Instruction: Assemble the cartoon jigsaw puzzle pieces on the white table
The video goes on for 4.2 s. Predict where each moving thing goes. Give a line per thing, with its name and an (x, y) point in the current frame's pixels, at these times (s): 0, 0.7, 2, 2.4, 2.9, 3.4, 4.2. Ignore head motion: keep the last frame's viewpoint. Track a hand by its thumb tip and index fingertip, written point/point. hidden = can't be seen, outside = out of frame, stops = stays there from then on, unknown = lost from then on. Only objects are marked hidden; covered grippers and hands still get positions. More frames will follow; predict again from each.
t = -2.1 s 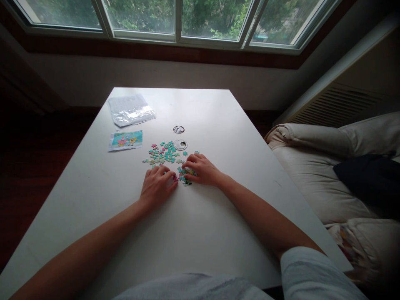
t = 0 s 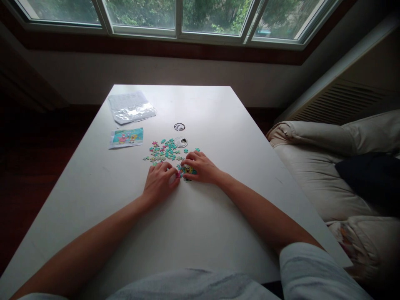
left hand: (178, 178)/(178, 175) (177, 178)/(177, 176) (173, 174)/(175, 174) (177, 176)/(179, 176) (177, 177)/(179, 177) (178, 181)/(178, 181) (163, 165)/(162, 168)
right hand: (184, 176)/(182, 166) (184, 176)/(182, 166) (187, 167)/(187, 165) stops

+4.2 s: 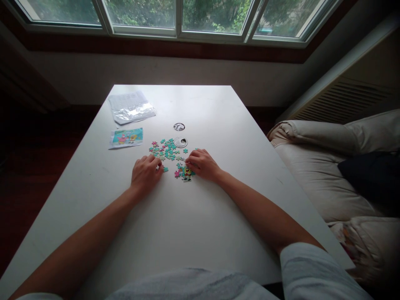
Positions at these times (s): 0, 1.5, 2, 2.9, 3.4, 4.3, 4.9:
left hand: (162, 165)/(161, 168) (160, 171)/(164, 168) (155, 166)/(159, 167) (141, 176)/(141, 178) (159, 156)/(162, 149) (164, 155)/(164, 157) (161, 158)/(163, 157)

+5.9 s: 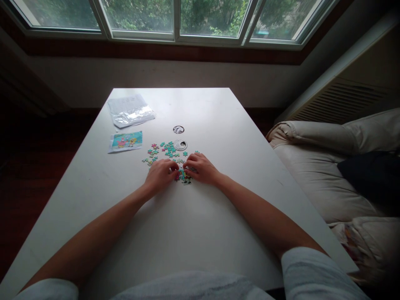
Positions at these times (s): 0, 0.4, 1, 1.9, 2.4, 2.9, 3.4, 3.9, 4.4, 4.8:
left hand: (178, 171)/(178, 172) (177, 171)/(178, 172) (176, 172)/(174, 172) (169, 163)/(169, 165) (164, 160)/(165, 163) (158, 152)/(158, 154) (144, 148)/(147, 146) (159, 156)/(160, 153) (157, 155)/(160, 152) (160, 158)/(162, 155)
right hand: (186, 171)/(184, 169) (185, 171)/(184, 169) (186, 171)/(184, 169) (193, 159)/(192, 161) (200, 157)/(198, 157) stops

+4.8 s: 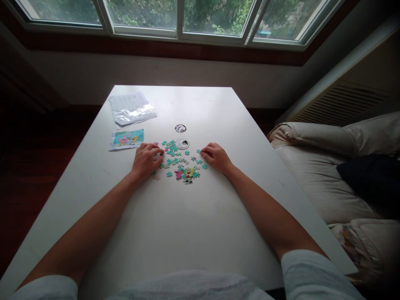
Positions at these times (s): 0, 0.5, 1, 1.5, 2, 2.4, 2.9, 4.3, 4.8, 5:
yellow and multicolored puzzle piece: hidden hidden (164, 155) (179, 167) (175, 176) (172, 184) stops
left hand: (162, 156)/(164, 153) (162, 156)/(162, 154) (164, 158)/(166, 156) (178, 169)/(181, 167) (180, 185)/(189, 184) (167, 179)/(166, 180) (155, 162)/(152, 162) (182, 165)/(181, 163) (178, 164)/(178, 164) (180, 168)/(180, 169)

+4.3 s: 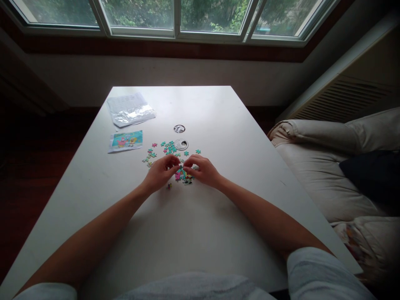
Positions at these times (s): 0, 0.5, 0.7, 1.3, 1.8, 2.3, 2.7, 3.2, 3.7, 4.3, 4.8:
partly assembled cartoon puzzle section: (186, 177) (186, 177) (188, 175) (194, 177) (193, 177) (193, 177) (193, 177) (193, 179) (192, 179) (183, 173) (179, 171)
teal and pink puzzle piece: (181, 165) (185, 163) (187, 162) (188, 157) (187, 164) (188, 167) hidden hidden hidden hidden hidden
left hand: (180, 167)/(179, 164) (177, 165)/(177, 166) (179, 169)/(179, 170) (185, 181)/(190, 179) (184, 180)/(188, 178) (185, 180)/(189, 178) (188, 184)/(188, 181) (187, 183)/(188, 181) (186, 181)/(188, 180) (178, 173)/(179, 172) (174, 171)/(175, 169)
right hand: (184, 169)/(186, 169) (187, 165)/(187, 164) (188, 164)/(189, 163) (192, 160)/(189, 159) (190, 166)/(187, 167) (190, 167)/(190, 165) (188, 168)/(190, 168) (189, 163)/(186, 161) (191, 164)/(189, 160) (193, 163)/(190, 161) (195, 165)/(193, 163)

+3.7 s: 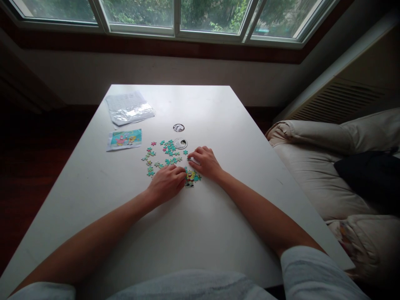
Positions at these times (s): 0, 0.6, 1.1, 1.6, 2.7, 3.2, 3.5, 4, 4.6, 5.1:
partly assembled cartoon puzzle section: (191, 178) (183, 171) (179, 170) (178, 166) (181, 166) (181, 166) (180, 166) (180, 166) (182, 165) (185, 166)
left hand: (185, 179)/(187, 179) (177, 171)/(178, 171) (174, 169)/(174, 168) (172, 167)/(170, 165) (173, 169)/(174, 165) (174, 171)/(177, 168) (175, 171)/(177, 168) (175, 171)/(177, 168) (176, 173)/(183, 173) (177, 175)/(185, 173)
right hand: (190, 162)/(188, 159) (193, 162)/(189, 160) (194, 164)/(192, 162) (192, 162)/(190, 161) (195, 162)/(196, 161) (190, 165)/(187, 166) (189, 171)/(187, 171) (187, 170)/(187, 172) (188, 168)/(186, 165) (198, 157)/(196, 157)

